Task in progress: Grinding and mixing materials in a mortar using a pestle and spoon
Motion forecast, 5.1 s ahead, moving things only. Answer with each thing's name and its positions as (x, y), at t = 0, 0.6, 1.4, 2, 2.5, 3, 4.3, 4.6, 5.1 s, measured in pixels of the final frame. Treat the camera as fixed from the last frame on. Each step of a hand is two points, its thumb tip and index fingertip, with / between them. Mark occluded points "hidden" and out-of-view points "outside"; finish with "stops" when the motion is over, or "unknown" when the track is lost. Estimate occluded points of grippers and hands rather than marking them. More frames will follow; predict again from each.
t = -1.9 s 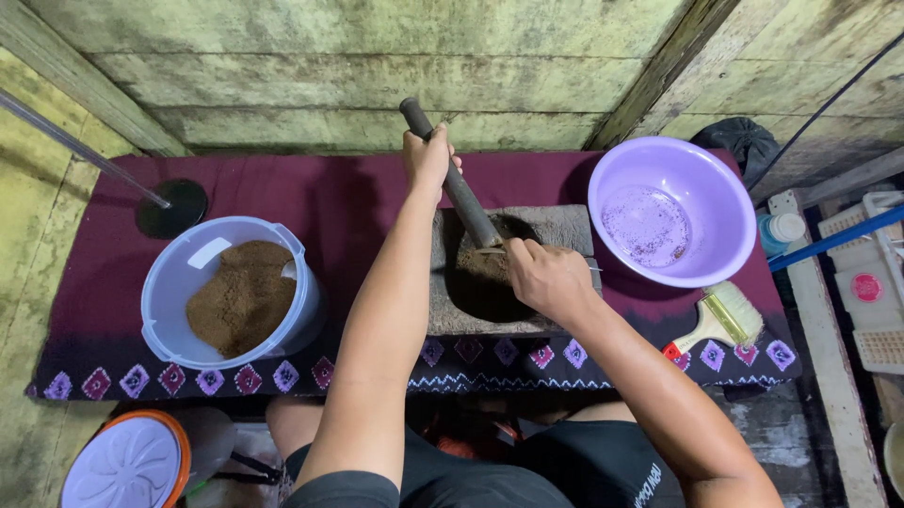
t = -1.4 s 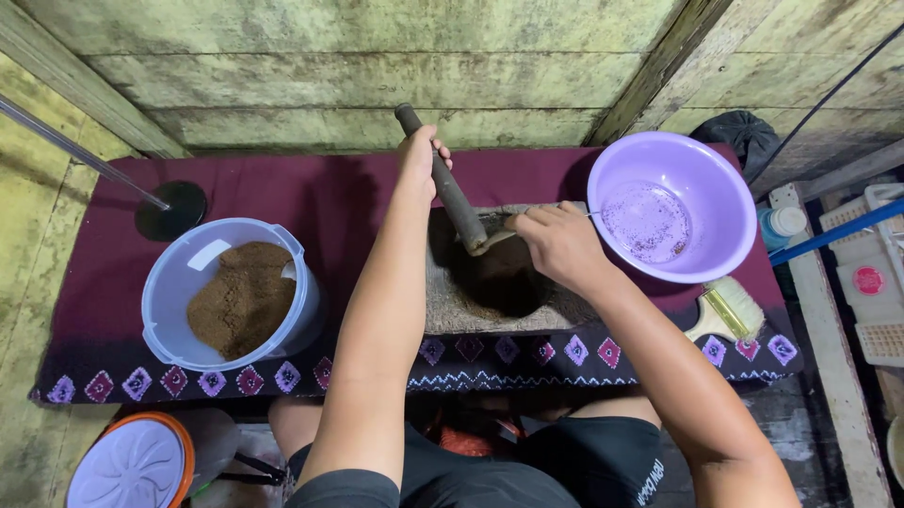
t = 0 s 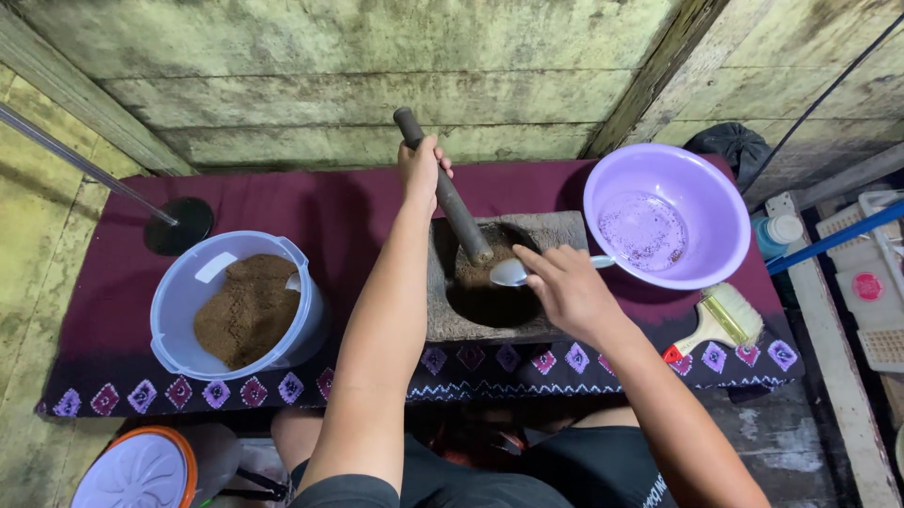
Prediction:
dark cylindrical pestle: (445, 189) (447, 187) (445, 187) (447, 187) (446, 189) (445, 186) (469, 228) (478, 257) (467, 299)
metal spoon: (544, 268) (548, 256) (553, 251) (547, 251) (555, 252) (582, 261) (550, 189) stops
left hand: (436, 134)/(430, 141) (437, 134)/(431, 139) (432, 135)/(427, 141) (433, 135)/(428, 141) (434, 134)/(429, 138) (434, 133)/(428, 137) (479, 147)/(479, 171) (488, 168)/(473, 208) (467, 249)/(462, 284)
right hand: (531, 278)/(518, 251) (516, 266)/(514, 240) (521, 258)/(518, 234) (521, 258)/(517, 237) (531, 252)/(517, 221) (547, 276)/(549, 264) (551, 193)/(553, 196) stops

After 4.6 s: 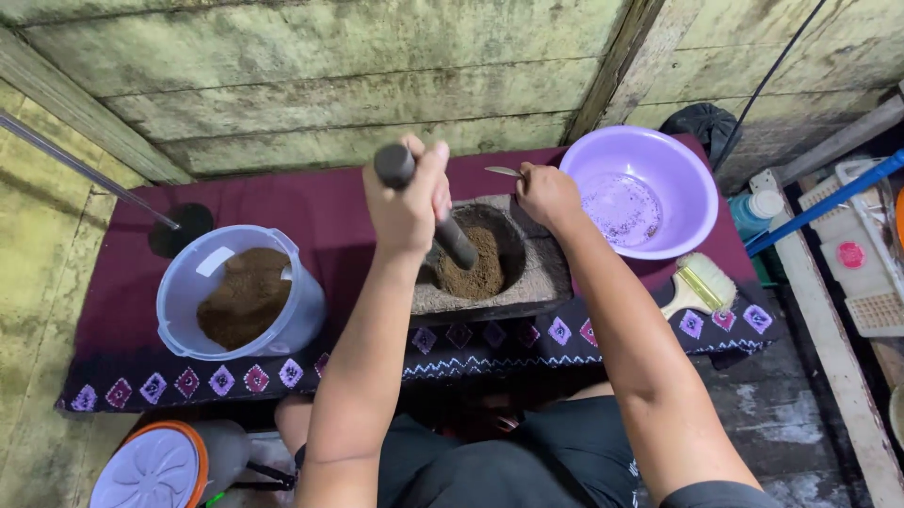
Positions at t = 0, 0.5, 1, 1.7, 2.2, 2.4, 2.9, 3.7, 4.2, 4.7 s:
dark cylindrical pestle: (439, 223) (436, 264) (450, 277) (397, 274) (386, 271) (385, 270) (385, 269) (387, 273) (397, 270) (404, 257)
metal spoon: (521, 175) (519, 175) (522, 179) (491, 250) (497, 270) (495, 258) (489, 268) (489, 232) (510, 231) (531, 201)
left hand: (442, 142)/(431, 178) (433, 219)/(431, 252) (451, 248)/(442, 278) (366, 255)/(367, 290) (362, 246)/(363, 283) (364, 246)/(364, 284) (371, 244)/(370, 283) (380, 246)/(371, 287) (386, 247)/(380, 289) (409, 224)/(394, 268)
right hand: (520, 180)/(525, 183) (519, 180)/(524, 182) (518, 182)/(526, 183) (491, 243)/(489, 243) (507, 259)/(514, 266) (492, 254)/(505, 255) (499, 267)/(510, 271) (491, 239)/(494, 246) (512, 246)/(520, 256) (552, 222)/(530, 208)

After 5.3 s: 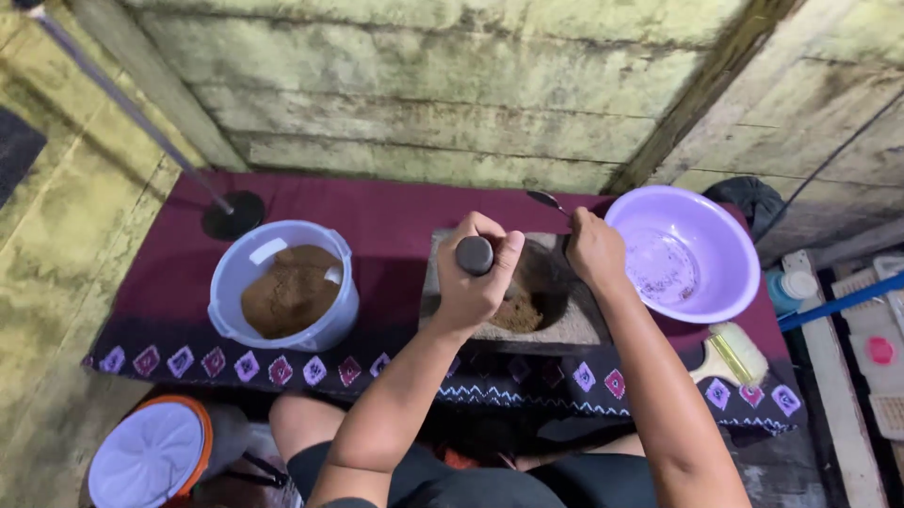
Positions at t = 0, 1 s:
dark cylindrical pestle: (477, 265) (474, 284)
left hand: (519, 236)/(507, 253) (495, 252)/(488, 277)

